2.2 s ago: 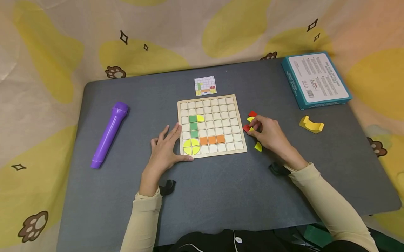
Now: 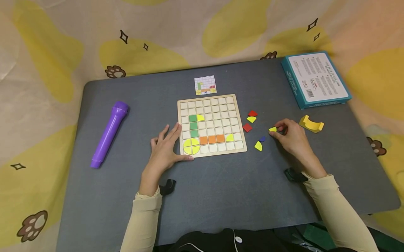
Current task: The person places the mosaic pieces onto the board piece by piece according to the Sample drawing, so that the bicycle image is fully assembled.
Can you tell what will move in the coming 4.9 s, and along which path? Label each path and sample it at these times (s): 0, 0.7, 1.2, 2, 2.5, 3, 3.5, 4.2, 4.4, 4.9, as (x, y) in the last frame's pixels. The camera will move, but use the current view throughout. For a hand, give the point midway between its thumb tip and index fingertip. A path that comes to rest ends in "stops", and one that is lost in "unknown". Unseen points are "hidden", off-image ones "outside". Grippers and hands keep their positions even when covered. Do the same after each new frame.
yellow quarter-circle tile: (273, 130) (240, 132) (236, 137) stops
yellow quarter-circle tile: (251, 119) (251, 119) (251, 119) (251, 119) (251, 120) (241, 127) (230, 146) stops
right hand: (271, 130) (239, 131) (235, 136) (252, 120) (251, 120) (237, 125) (227, 145) (242, 143) (249, 144) (255, 146)

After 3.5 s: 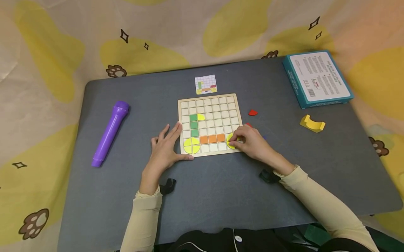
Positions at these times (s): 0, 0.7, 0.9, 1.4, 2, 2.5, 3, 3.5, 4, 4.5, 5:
yellow quarter-circle tile: (259, 145) (259, 145) (259, 145) (259, 145) (240, 143) stops
red square tile: (249, 125) (249, 125) (249, 125) (249, 125) (249, 125) (249, 125) (249, 125) (247, 126) (241, 123) (236, 128) (236, 128)
right hand: (227, 144) (243, 143) (249, 144) (255, 146) (241, 142) (240, 141) (253, 133) (246, 127) (239, 123) (233, 126) (247, 116)

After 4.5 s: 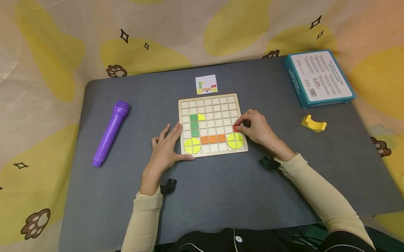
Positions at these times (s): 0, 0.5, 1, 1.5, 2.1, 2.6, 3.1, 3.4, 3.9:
red quarter-circle tile: (254, 113) (254, 113) (254, 112) (244, 115) (228, 129) stops
right hand: (234, 126) (247, 116) (251, 114) (238, 118) (227, 126) (230, 127) (258, 136) (261, 143) unknown

